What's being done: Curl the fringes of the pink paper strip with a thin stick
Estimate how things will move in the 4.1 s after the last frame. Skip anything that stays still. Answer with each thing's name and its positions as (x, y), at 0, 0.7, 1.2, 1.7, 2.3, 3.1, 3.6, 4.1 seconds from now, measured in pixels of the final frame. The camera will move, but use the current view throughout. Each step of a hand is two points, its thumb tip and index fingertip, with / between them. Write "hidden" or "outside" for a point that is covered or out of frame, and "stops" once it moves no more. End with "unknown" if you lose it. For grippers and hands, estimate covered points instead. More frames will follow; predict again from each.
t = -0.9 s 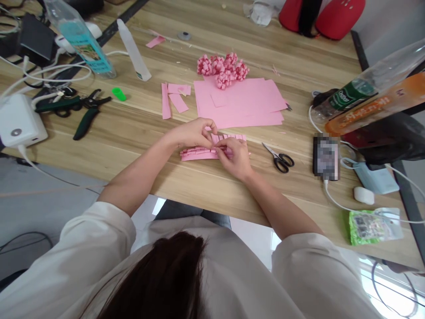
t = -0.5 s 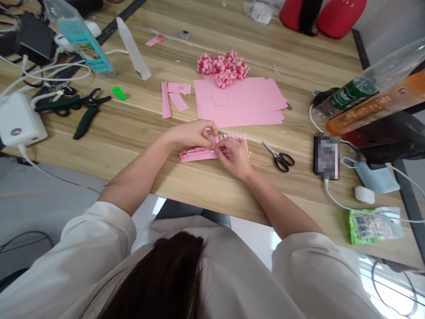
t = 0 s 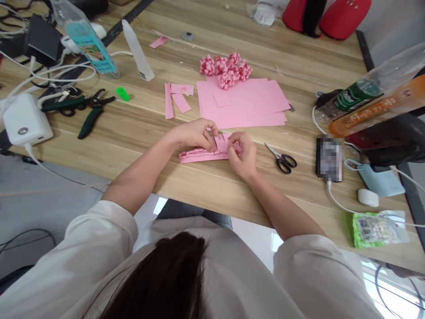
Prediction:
left hand: (210, 151)/(216, 138) (213, 156)/(215, 144) (210, 138)/(209, 137) (213, 147)/(213, 143) (217, 142)/(221, 133) (223, 142)/(225, 144) stops

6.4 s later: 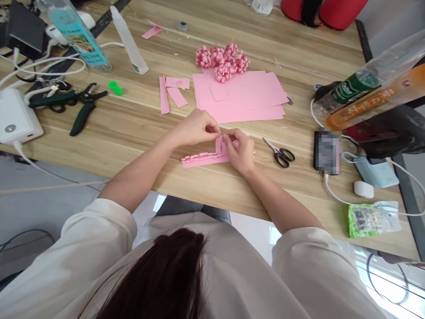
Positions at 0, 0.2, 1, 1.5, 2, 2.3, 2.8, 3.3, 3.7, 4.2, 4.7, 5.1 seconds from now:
pink fringed paper strip: (216, 155) (216, 156) (215, 153) (214, 152) (216, 152) (216, 149) stops
left hand: (216, 135)/(220, 138) (216, 136)/(222, 134) (212, 136)/(207, 133) (211, 140)/(207, 135) (219, 139)/(215, 135) (221, 136)/(215, 134) (217, 138)/(213, 133) (216, 135)/(218, 131) stops

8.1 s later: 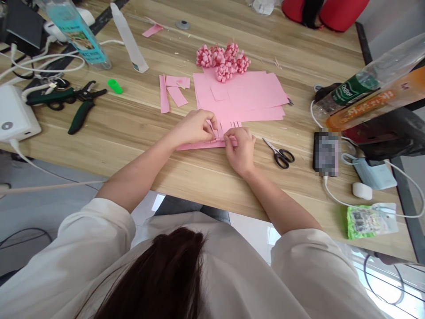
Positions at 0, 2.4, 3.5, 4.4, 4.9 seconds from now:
pink fringed paper strip: (212, 143) (216, 155) stops
left hand: (210, 140)/(214, 133) (224, 143)/(223, 139) (221, 141)/(221, 142) stops
right hand: (228, 137)/(224, 139) (219, 134)/(228, 139) (222, 141)/(223, 141) stops

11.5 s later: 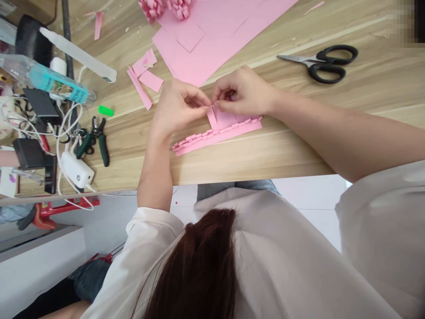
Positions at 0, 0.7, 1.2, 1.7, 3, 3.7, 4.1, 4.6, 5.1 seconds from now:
thin stick: (212, 105) (212, 108) (211, 107) (213, 108) (213, 109) (212, 109) (212, 109) (212, 113) (213, 114)
left hand: (210, 108)/(211, 109) (215, 112)/(206, 108) (220, 112)/(205, 107) (215, 113)/(208, 107) (215, 114)/(204, 106) (216, 115)/(201, 103) (214, 115)/(204, 104) (215, 114)/(203, 104) (211, 120)/(201, 107)
right hand: (213, 108)/(213, 110) (212, 112)/(214, 114) (211, 114)/(215, 113) (213, 114)/(219, 113) (216, 116)/(219, 115) (217, 112)/(221, 115) (217, 112)/(220, 114) (216, 115)/(220, 115) (219, 115)/(218, 117)

